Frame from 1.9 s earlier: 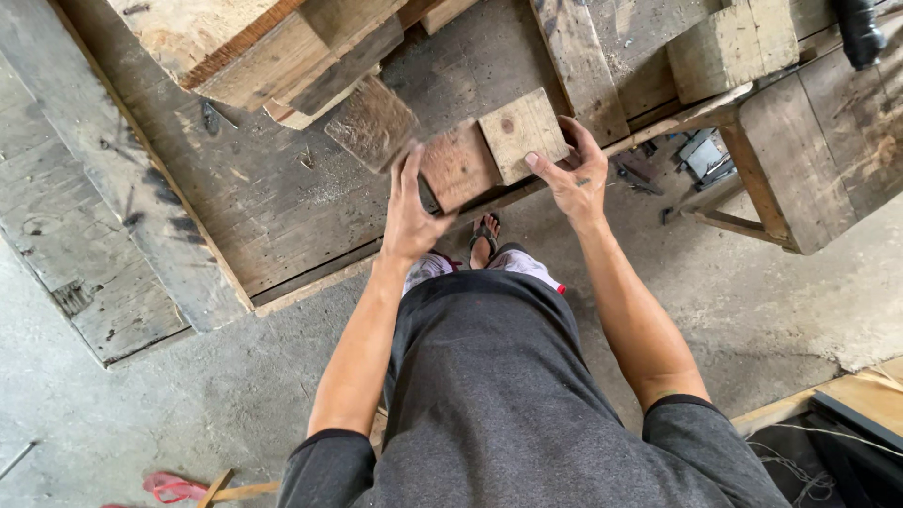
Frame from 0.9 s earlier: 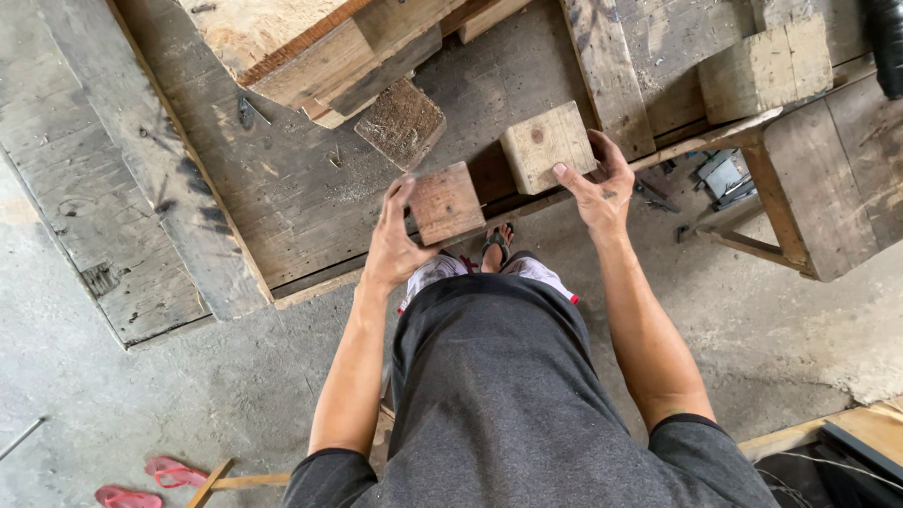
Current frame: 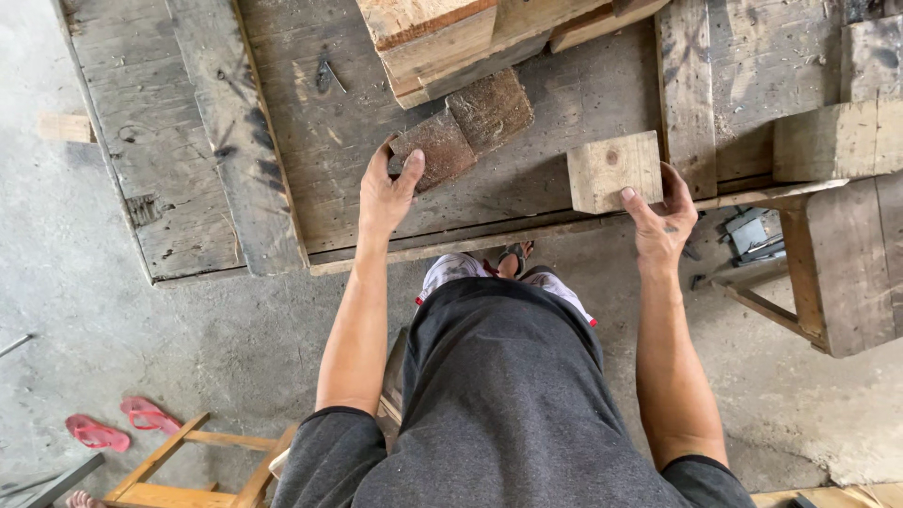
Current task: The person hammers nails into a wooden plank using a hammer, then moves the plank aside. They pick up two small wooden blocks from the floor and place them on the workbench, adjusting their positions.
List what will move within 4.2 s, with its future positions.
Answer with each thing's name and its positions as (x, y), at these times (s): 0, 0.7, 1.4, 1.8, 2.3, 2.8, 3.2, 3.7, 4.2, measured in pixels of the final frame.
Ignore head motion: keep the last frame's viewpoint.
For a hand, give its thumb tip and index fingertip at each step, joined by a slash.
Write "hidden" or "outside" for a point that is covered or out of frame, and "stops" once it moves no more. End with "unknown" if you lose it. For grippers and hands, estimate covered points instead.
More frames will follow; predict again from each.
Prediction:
reddish-brown wooden block: (432, 151) (440, 138) (428, 174) (429, 173) (434, 178) (436, 184) (333, 178) (326, 54) (320, 26)
dark brown rough wooden block: (490, 110) (492, 109) (494, 163) (494, 164) (495, 159) (486, 169) (367, 114) outside outside
pale wooden block with a knot: (615, 172) (618, 170) (615, 170) (616, 169) (615, 164) (627, 155) (649, 157) (657, 154) (665, 151)
left hand: (418, 158)/(397, 142) (478, 165)/(438, 99) (475, 210)/(448, 132) (474, 212)/(447, 124) (434, 227)/(410, 116) (472, 210)/(467, 135) (395, 162)/(332, 109) (356, 20)/outside outside
right hand: (626, 191)/(659, 162) (630, 190)/(660, 161) (627, 189)/(659, 162) (629, 189)/(659, 160) (628, 185)/(659, 159) (645, 173)/(673, 148) (673, 171)/(692, 146) unknown

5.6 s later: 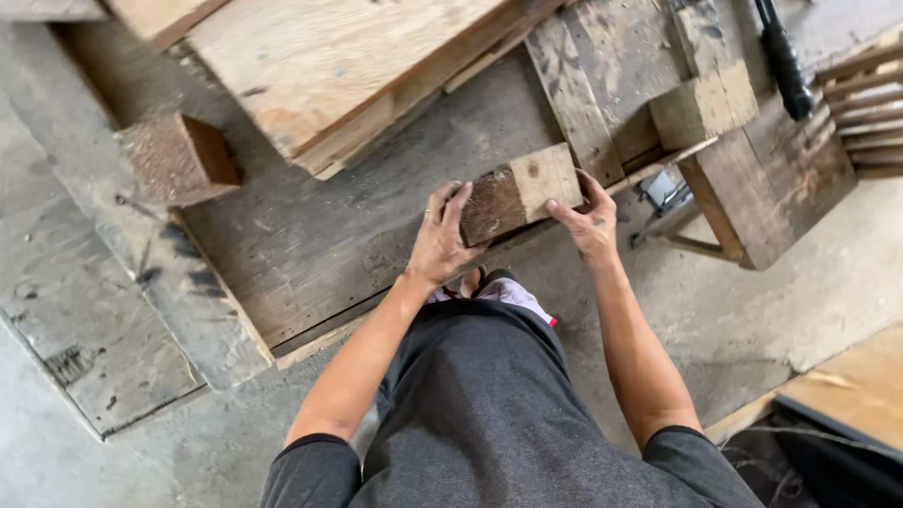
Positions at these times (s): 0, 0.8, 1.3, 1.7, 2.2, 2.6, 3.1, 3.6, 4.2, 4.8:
dark brown rough wooden block: (490, 206) (489, 234) (483, 231) (467, 235) (401, 256) (386, 279) (347, 260) (382, 279) (390, 277) (390, 277)
pale wooden block with a knot: (546, 182) (533, 199) (530, 200) (531, 198) (526, 199) (525, 199) (529, 196) (532, 197) (531, 195) (524, 193)
left hand: (486, 255)/(469, 186) (487, 266)/(461, 216) (483, 276)/(437, 217) (458, 282)/(420, 213) (383, 286)/(344, 238) (339, 318)/(337, 249) (293, 287)/(331, 255) (393, 317)/(337, 252) (382, 331)/(297, 266) (508, 273)/(472, 230)
right hand: (549, 203)/(569, 168) (539, 225)/(558, 182) (533, 225)/(557, 179) (537, 217)/(563, 173) (533, 214)/(553, 173) (533, 214)/(551, 172) (540, 211)/(556, 169) (543, 210)/(556, 169) (541, 207)/(556, 162) (565, 233)/(585, 193)

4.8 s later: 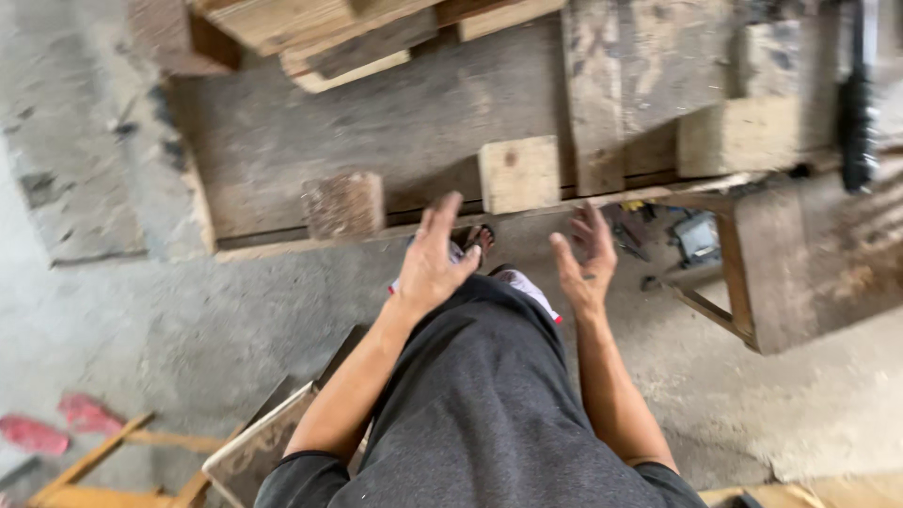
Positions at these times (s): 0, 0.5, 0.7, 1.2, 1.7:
pale wooden block with a knot: (519, 174) (559, 182) (556, 183) (553, 169) (553, 169)
left hand: (477, 251)/(453, 194) (535, 233)/(517, 148) (542, 231)/(514, 149) (599, 259)/(614, 215) (626, 197)/(621, 166)
right hand: (555, 234)/(591, 199) (594, 255)/(631, 230) (644, 255)/(684, 235) (644, 243)/(640, 226) (800, 149)/(814, 124)

